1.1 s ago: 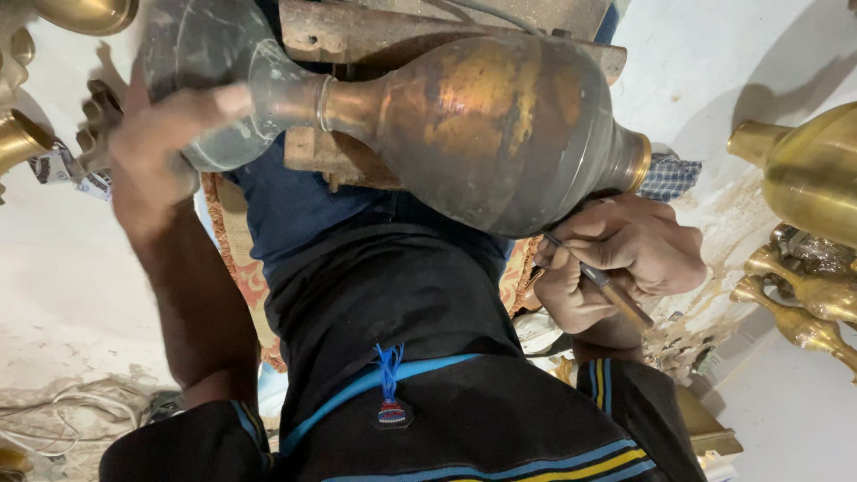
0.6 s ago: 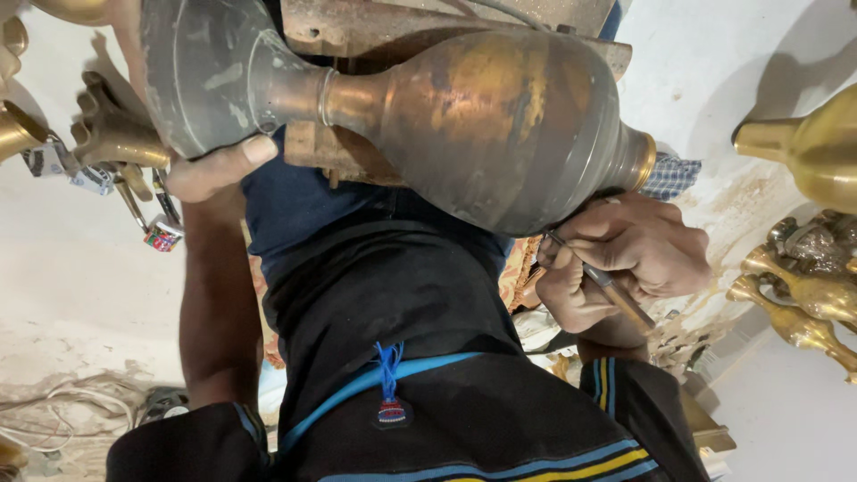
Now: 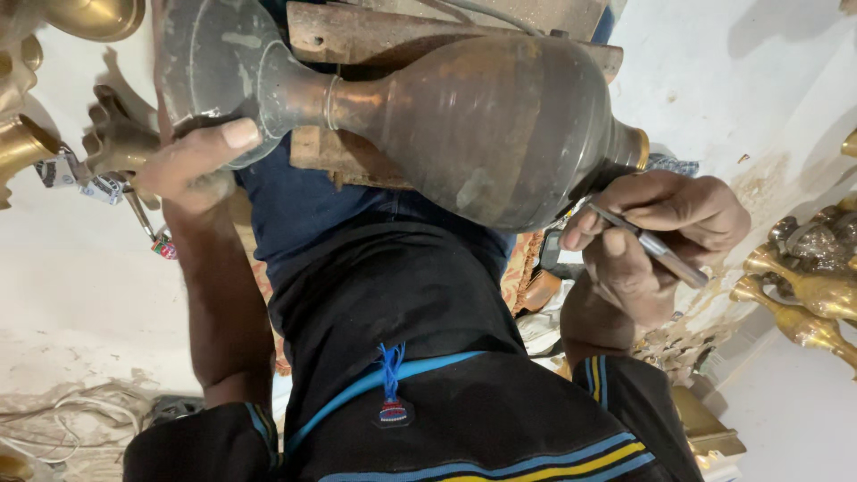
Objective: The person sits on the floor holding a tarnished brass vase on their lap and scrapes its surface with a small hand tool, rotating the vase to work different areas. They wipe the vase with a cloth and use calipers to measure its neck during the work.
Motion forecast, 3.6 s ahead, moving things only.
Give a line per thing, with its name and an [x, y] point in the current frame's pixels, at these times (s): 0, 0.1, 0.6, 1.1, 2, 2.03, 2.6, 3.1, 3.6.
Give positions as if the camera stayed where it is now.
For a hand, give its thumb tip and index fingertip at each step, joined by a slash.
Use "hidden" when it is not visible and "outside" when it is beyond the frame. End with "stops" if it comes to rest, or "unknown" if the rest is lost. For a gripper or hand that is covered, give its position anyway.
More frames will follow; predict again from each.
small metal scraping tool: [648, 242] [641, 239] [638, 243] [662, 236] [607, 254] stops
left hand: [245, 146]/[216, 73] [244, 143]/[211, 69] [238, 122]/[216, 40] [231, 74]/outside [258, 137]/[217, 36] [257, 136]/[211, 29] [254, 153]/[178, 13] [249, 147]/outside [250, 136]/[192, 4]
right hand: [618, 221]/[632, 204] [620, 232]/[643, 211] [613, 228]/[625, 208] [619, 214]/[633, 211] [561, 208]/[586, 235] [560, 209]/[587, 236] [563, 214]/[597, 238] [564, 220]/[602, 244] [567, 219]/[606, 248]

